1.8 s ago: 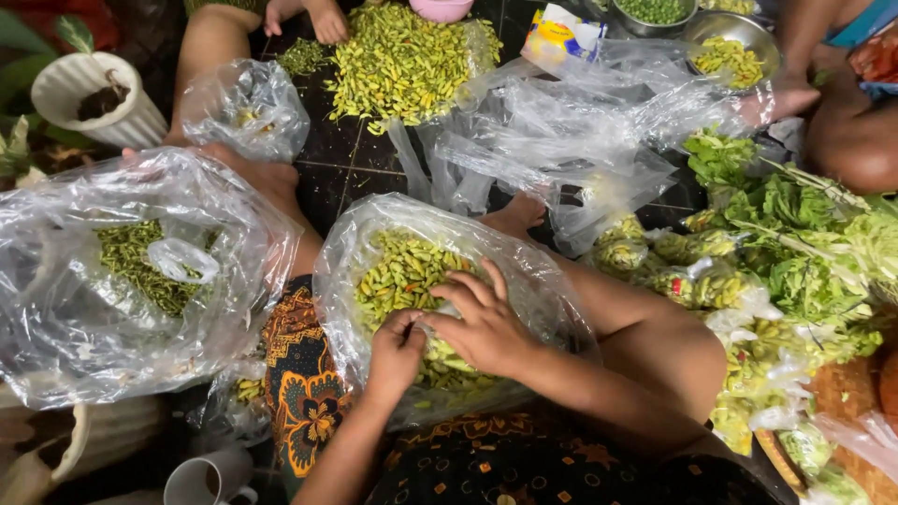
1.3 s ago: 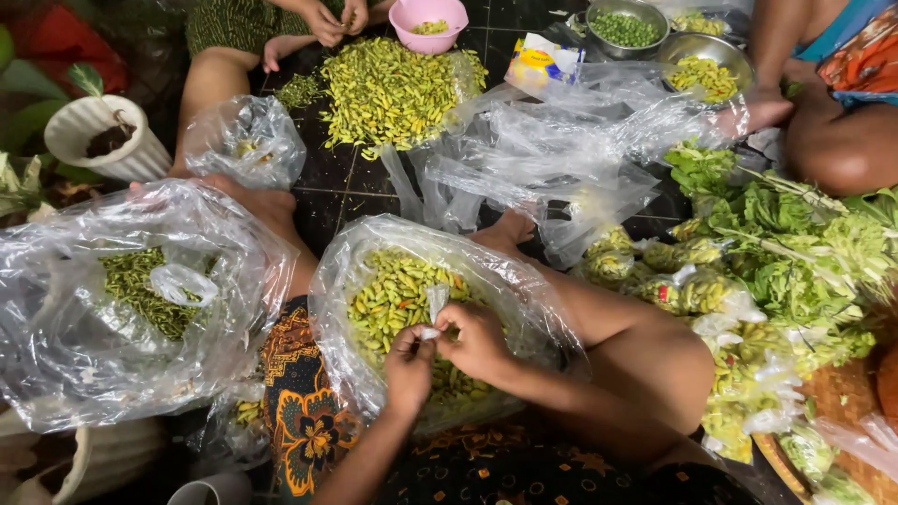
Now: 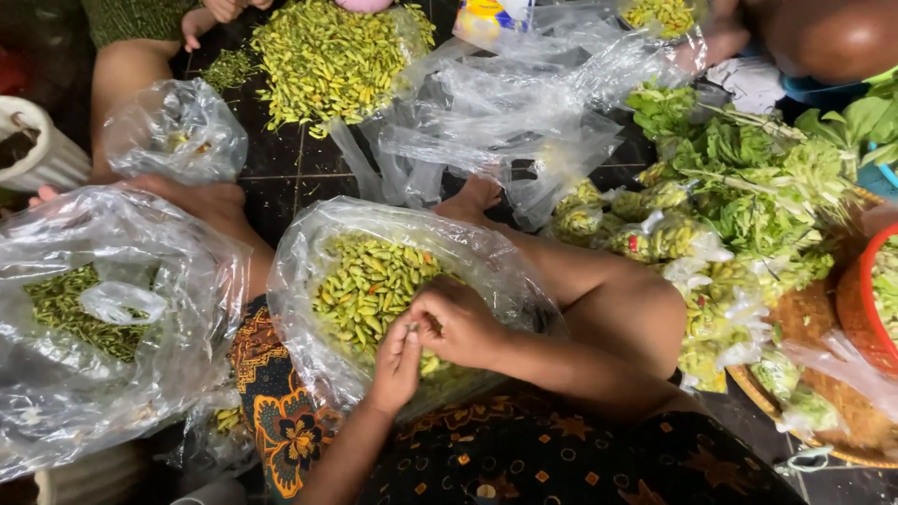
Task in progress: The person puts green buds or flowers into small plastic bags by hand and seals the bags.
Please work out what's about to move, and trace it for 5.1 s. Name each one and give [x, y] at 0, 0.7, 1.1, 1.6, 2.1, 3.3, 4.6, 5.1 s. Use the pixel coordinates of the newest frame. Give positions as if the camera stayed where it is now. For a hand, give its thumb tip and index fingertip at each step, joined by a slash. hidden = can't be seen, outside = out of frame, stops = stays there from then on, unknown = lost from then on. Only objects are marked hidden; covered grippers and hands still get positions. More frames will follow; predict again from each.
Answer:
small clear plastic bag of green buds: [425, 351] [554, 214] [621, 143] stops
small clear plastic bag: hidden hidden [499, 171] [384, 240] [374, 301] [403, 314] [371, 310] [368, 315]
left hand: [414, 332]/[428, 312] [440, 330]/[429, 300] [432, 347]/[428, 320] [305, 275]/[272, 254] [302, 326]/[303, 312] [392, 327]/[404, 323] [377, 328]/[374, 316] [360, 314]/[363, 311]
right hand: [419, 318]/[411, 318] [621, 171]/[615, 163] [476, 205]/[475, 182] [476, 234]/[467, 247] [449, 217]/[430, 207] [410, 297]/[395, 296] [391, 301]/[398, 313] [386, 318]/[374, 318]

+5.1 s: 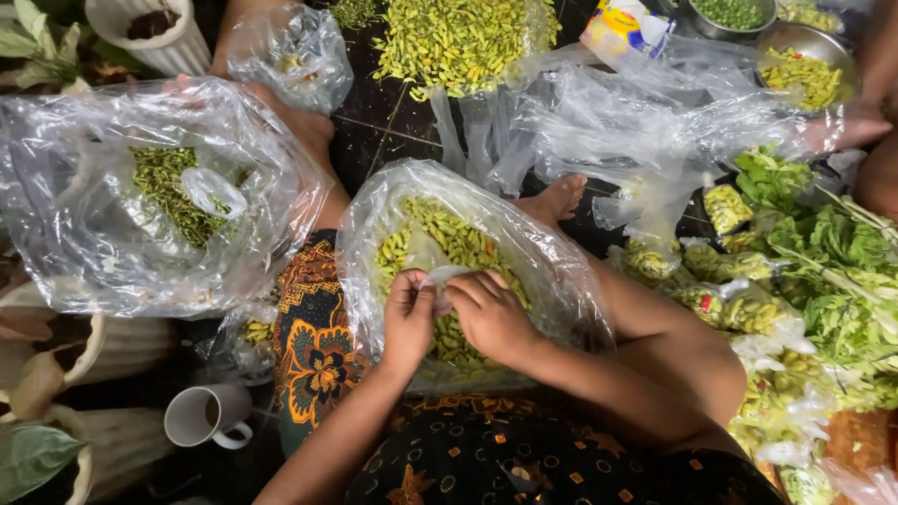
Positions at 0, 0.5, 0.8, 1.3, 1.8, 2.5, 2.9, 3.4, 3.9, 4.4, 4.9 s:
small clear plastic bag: [439, 285] [460, 287] [431, 281] [448, 290] [438, 283] [464, 290] [465, 299] [457, 287] [444, 282] [437, 278] [464, 289]
left hand: [431, 282]/[434, 279] [454, 313]/[453, 246] [443, 277]/[428, 235] [454, 296]/[442, 247] [449, 289]/[433, 243] [482, 311]/[454, 229] [486, 313]/[463, 228] [474, 310]/[440, 234] [461, 304]/[422, 233] [456, 301]/[415, 231] [482, 308]/[448, 232]
right hand: [457, 294]/[445, 289] [465, 290]/[473, 288] [487, 254]/[482, 246] [471, 353]/[453, 295] [498, 294]/[484, 268] [485, 297]/[468, 275] [475, 299]/[464, 295] [480, 273]/[472, 251] [468, 336]/[469, 295] [480, 346]/[467, 320] [479, 289]/[470, 253]

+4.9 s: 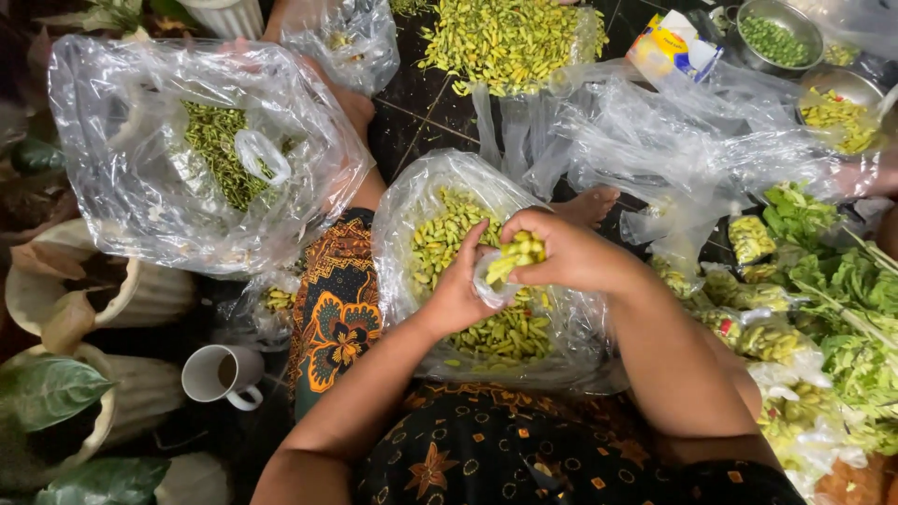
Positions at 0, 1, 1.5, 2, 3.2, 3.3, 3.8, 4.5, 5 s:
small clear plastic bag: [492, 281] [485, 282] [465, 267] [468, 270] [492, 280] [495, 268] [513, 260] [502, 279] [520, 272]
left hand: [508, 301]/[483, 223] [498, 302]/[459, 221] [484, 281]/[423, 202] [483, 287]/[439, 208] [508, 319]/[493, 210] [515, 303]/[501, 219] [500, 266]/[500, 255] [528, 314]/[514, 227] [514, 290]/[513, 303]
right hand: [511, 281]/[504, 244] [517, 267]/[499, 278] [461, 322]/[476, 294] [518, 299]/[507, 278] [510, 263]/[505, 254] [519, 248]/[513, 237] [529, 252]/[522, 218] [515, 277]/[497, 273] [538, 280]/[524, 244]

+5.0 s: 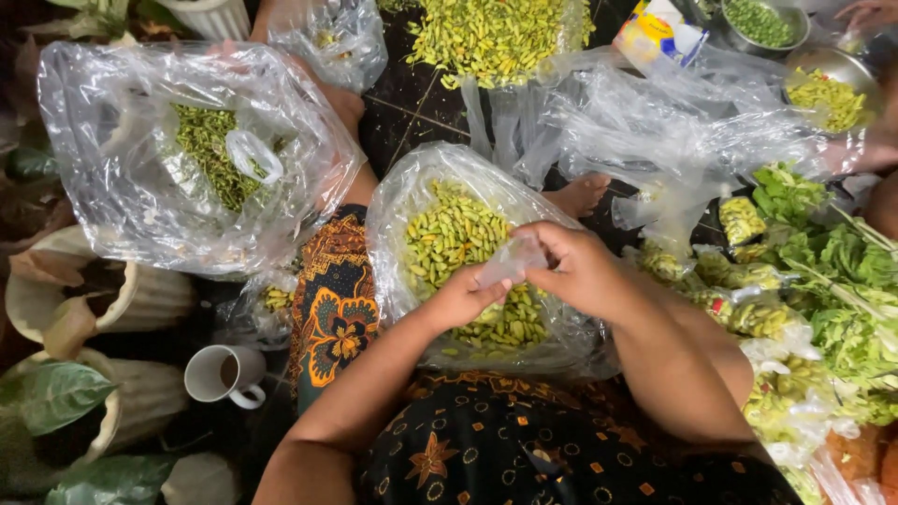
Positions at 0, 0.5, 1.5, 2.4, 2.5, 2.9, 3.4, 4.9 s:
small clear plastic bag: [511, 267] [481, 288] [491, 273] [477, 281] [477, 294] [468, 278] [486, 307] [741, 230]
left hand: [507, 284]/[507, 297] [507, 289]/[498, 299] [484, 256]/[492, 249] [486, 283]/[489, 281] [484, 286]/[487, 285] [474, 285]/[478, 289] [488, 293]/[500, 284] [479, 280]/[479, 261]
right hand: [528, 274]/[513, 238] [504, 277]/[483, 252] [520, 247]/[517, 246] [493, 273]/[495, 265] [492, 272]/[491, 268] [490, 277]/[483, 275] [510, 291]/[524, 289] [545, 148]/[541, 138]

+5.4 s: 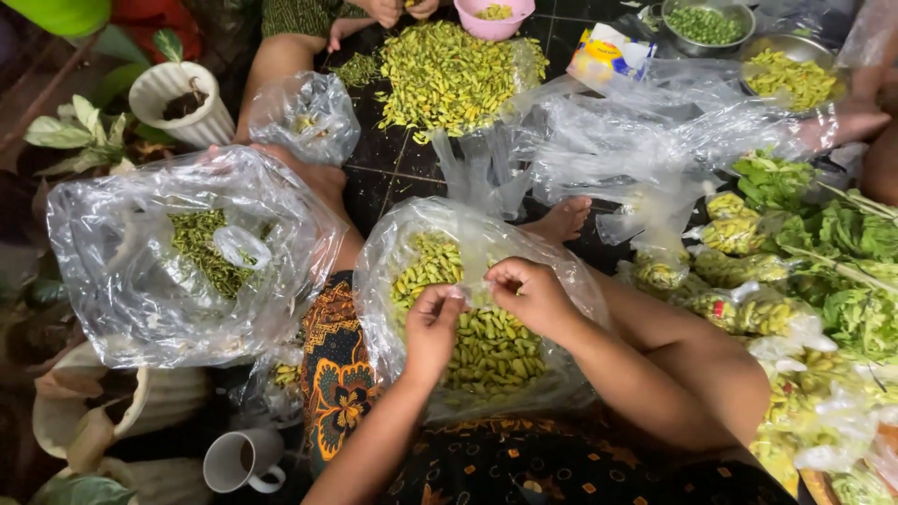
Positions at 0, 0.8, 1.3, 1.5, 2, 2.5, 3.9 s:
small clear plastic bag: [473, 274] [469, 304] [462, 307] [455, 301] [455, 294] [476, 315] [470, 295]
left hand: [458, 293]/[462, 292] [482, 331]/[472, 325] [467, 323]/[453, 314] [435, 307]/[440, 300] [445, 303]/[455, 301] [483, 332]/[471, 267] [490, 312]/[466, 259]
right hand: [493, 293]/[485, 281] [483, 287]/[476, 284] [482, 293]/[476, 292] [468, 324]/[471, 317] [475, 315]/[461, 310] [489, 321]/[479, 314] [502, 297]/[483, 268]

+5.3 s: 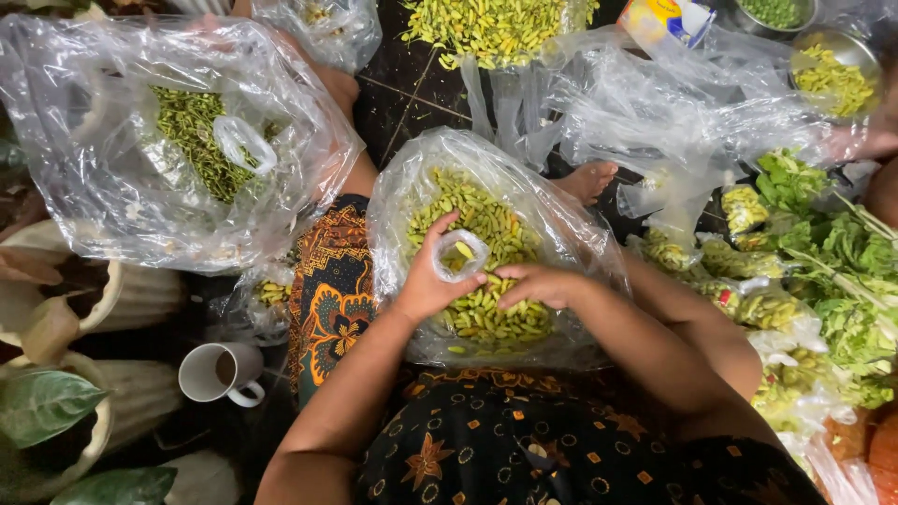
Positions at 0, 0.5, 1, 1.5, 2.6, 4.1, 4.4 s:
small clear plastic bag: [459, 255] [478, 253] [476, 253] [456, 259] [469, 260] [493, 263] [486, 261]
left hand: [488, 278]/[457, 211] [504, 274]/[473, 196] [499, 280]/[455, 195] [483, 287]/[437, 206] [491, 283]/[452, 198] [484, 282]/[487, 270] [487, 271]/[485, 273]
right hand: [501, 302]/[496, 270] [491, 237]/[481, 215] [495, 214]/[482, 214] [477, 313]/[481, 287] [481, 242]/[463, 244] [530, 255]/[531, 195] [532, 247]/[526, 242]

